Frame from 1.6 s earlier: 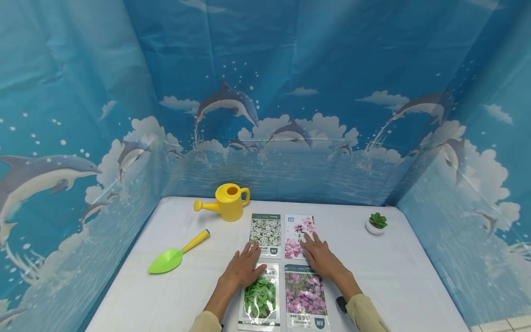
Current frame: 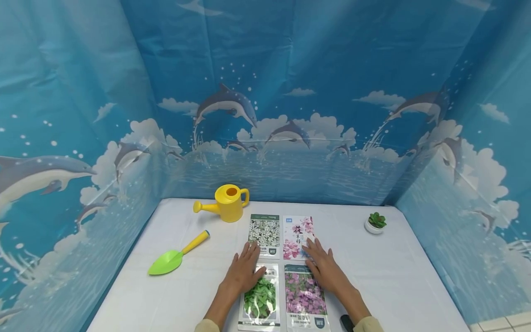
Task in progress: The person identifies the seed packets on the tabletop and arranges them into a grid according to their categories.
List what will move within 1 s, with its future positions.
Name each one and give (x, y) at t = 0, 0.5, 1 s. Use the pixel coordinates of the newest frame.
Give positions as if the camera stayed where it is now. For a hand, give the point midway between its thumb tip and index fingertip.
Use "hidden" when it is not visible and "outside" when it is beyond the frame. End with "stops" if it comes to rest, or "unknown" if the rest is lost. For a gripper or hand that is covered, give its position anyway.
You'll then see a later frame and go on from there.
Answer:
left hand: (271, 257) (286, 292) (288, 296)
right hand: (312, 254) (303, 294) (304, 297)

